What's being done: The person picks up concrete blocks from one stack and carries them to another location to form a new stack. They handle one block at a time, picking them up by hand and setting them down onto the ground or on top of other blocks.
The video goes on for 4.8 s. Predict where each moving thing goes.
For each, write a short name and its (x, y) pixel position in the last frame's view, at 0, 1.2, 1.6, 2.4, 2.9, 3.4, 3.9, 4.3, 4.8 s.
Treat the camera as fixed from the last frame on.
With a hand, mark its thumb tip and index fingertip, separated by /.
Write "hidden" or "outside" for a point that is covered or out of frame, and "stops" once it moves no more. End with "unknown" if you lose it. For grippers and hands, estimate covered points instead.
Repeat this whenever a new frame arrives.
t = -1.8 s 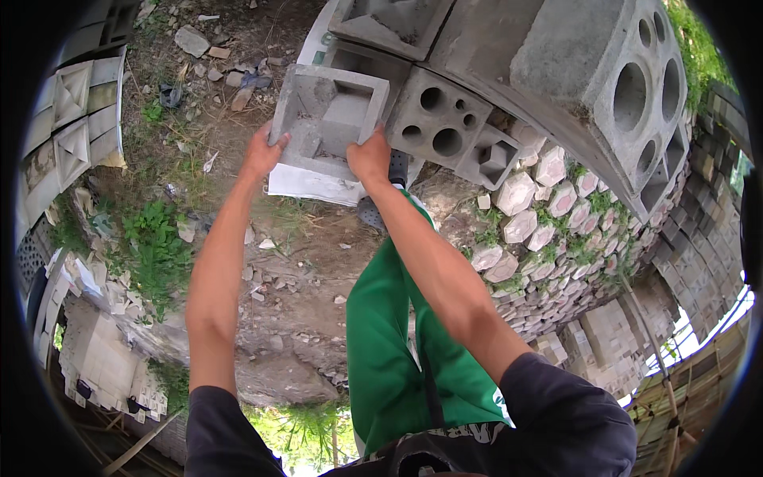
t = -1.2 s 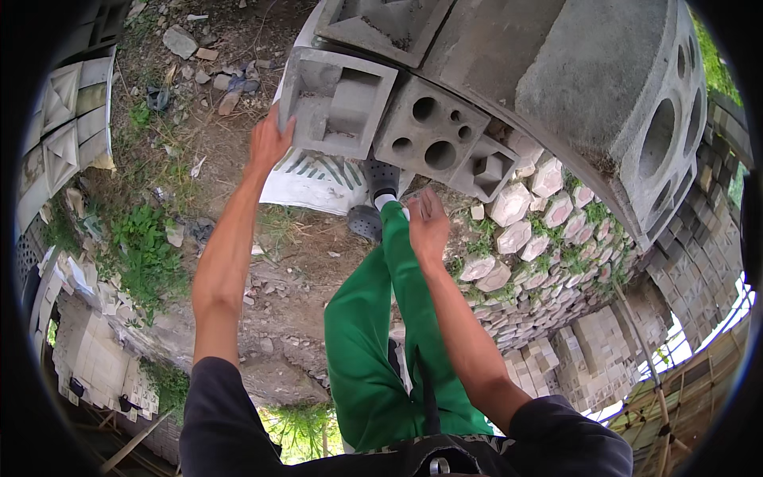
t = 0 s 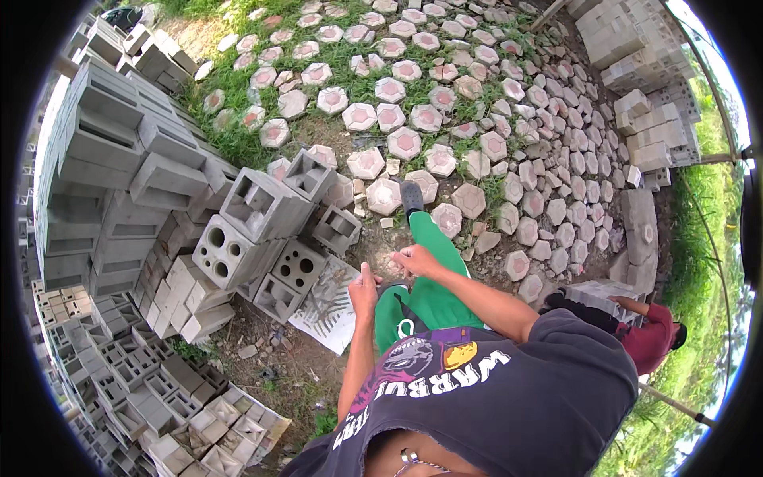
left hand: (365, 263)/(377, 281) (421, 11)/(424, 20) outside outside outside outside outside outside outside
right hand: (391, 255)/(398, 265) (446, 34)/(448, 42) outside outside outside outside outside outside outside

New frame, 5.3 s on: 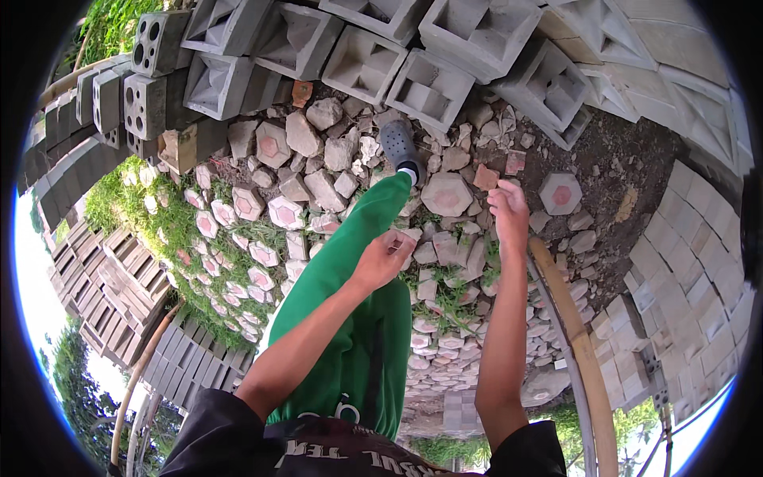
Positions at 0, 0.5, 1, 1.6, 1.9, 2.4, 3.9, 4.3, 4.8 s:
concrete block with checkered recesses: (548, 83) (548, 83) (489, 38) (489, 46) (484, 50) (486, 49) (297, 293) (250, 341) (246, 370)
left hand: (409, 243)/(406, 246) (437, 132)/(425, 139) (441, 30)/(424, 21) (452, 65)/(445, 63) (465, 54)/(452, 60) (436, 40)/(447, 50) (309, 367)/(305, 348) (281, 391)/(273, 375) (276, 406)/(269, 397)
right hand: (495, 194)/(496, 185) (507, 88)/(528, 84) (505, 50)/(530, 49) (513, 60)/(520, 45) (515, 46)/(519, 39) (521, 24)/(497, 37) (222, 312)/(244, 304) (196, 367)/(216, 362) (207, 391)/(222, 385)

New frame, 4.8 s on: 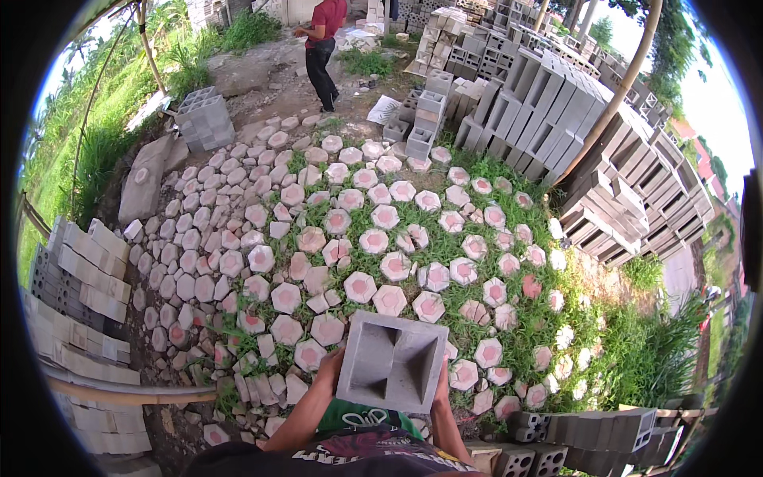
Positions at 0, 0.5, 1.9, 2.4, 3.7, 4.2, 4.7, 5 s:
concrete block with checkered recesses: (392, 363) (419, 246) (399, 86) (382, 70) (411, 55) (431, 85) (438, 91) (440, 90)
left hand: (344, 346)/(356, 350) (372, 245)/(382, 254) (372, 97)/(383, 105) (357, 78)/(366, 84) (404, 53)/(403, 60) (431, 84)/(428, 90) (439, 93)/(437, 100) (440, 94)/(438, 102)
right hand: (447, 356)/(425, 352) (464, 256)/(447, 255) (428, 93)/(419, 100) (403, 76)/(396, 88) (406, 59)/(412, 68) (423, 93)/(425, 98) (433, 99)/(436, 103) (431, 93)/(436, 96)

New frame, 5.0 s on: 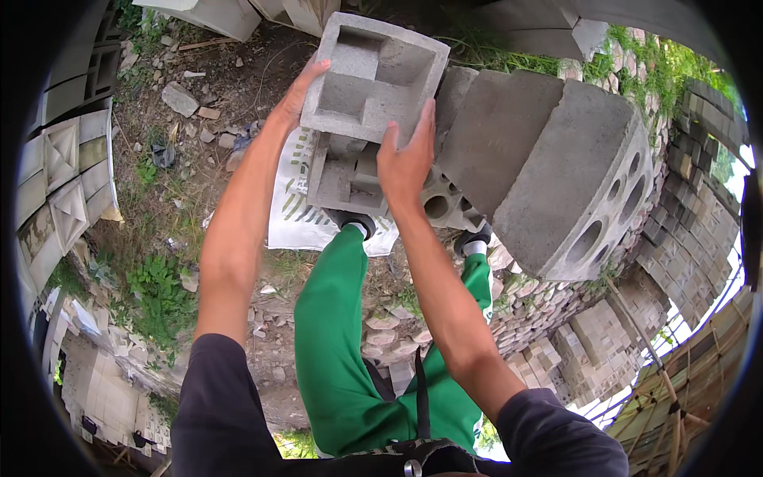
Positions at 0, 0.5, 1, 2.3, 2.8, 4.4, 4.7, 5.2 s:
concrete block with checkered recesses: (374, 81) (392, 80) (365, 77) hidden hidden hidden hidden hidden
left hand: (321, 64)/(336, 70) (337, 57)/(344, 69) (377, 211)/(364, 206) (666, 317)/(662, 317) (684, 295)/(683, 292) (694, 267)/(694, 263) (692, 268)/(691, 266) (680, 275)/(679, 277)
right hand: (392, 132)/(426, 108) (450, 321)/(472, 303) (478, 337)/(487, 319) (656, 308)/(652, 307) (670, 295)/(664, 296) (682, 271)/(680, 269) (682, 270)/(679, 272) (665, 292)/(663, 292)

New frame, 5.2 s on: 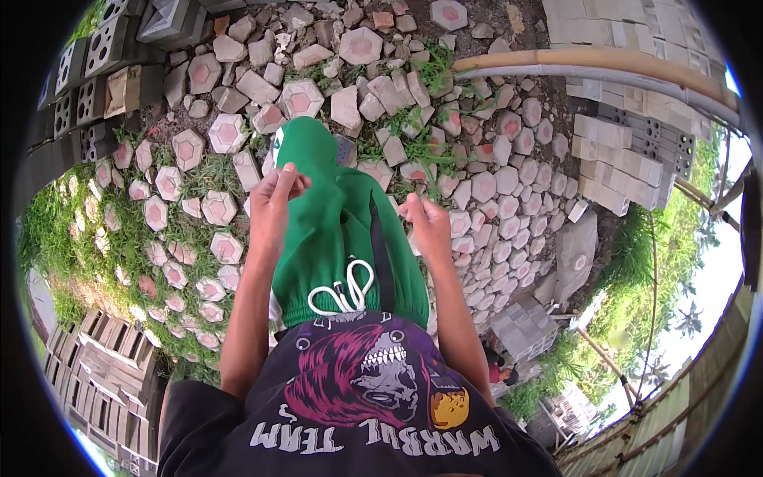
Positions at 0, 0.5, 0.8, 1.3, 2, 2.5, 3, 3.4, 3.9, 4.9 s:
concrete block with angled recesses: outside outside outside outside outside outside outside outside outside (269, 92)
left hand: (289, 167)/(298, 189) (309, 81)/(317, 86) (329, 42)/(336, 49) outside outside outside outside outside outside (330, 164)/(301, 129)
right hand: (410, 196)/(404, 214) (429, 89)/(427, 89) (438, 28)/(436, 36) outside outside outside outside outside outside unknown

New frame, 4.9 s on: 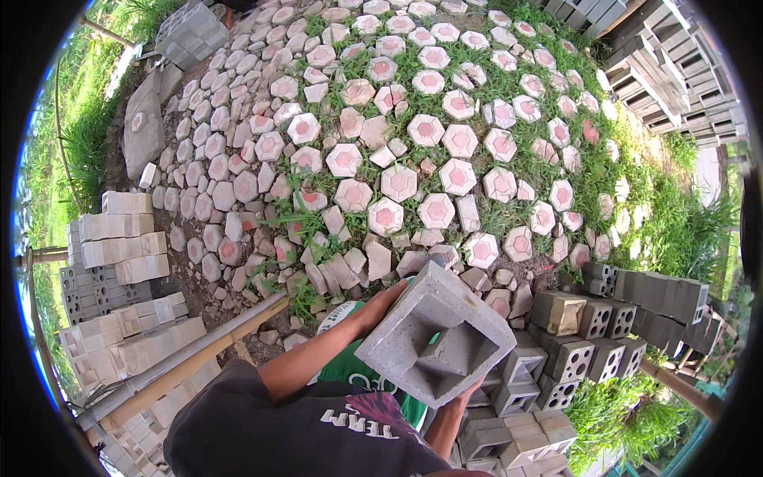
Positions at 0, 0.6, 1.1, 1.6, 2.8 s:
concrete block with angled recesses: (436, 335) (498, 150) outside outside outside
left hand: (398, 283)/(417, 302) (431, 122)/(446, 149) outside/(402, 8) outside outside

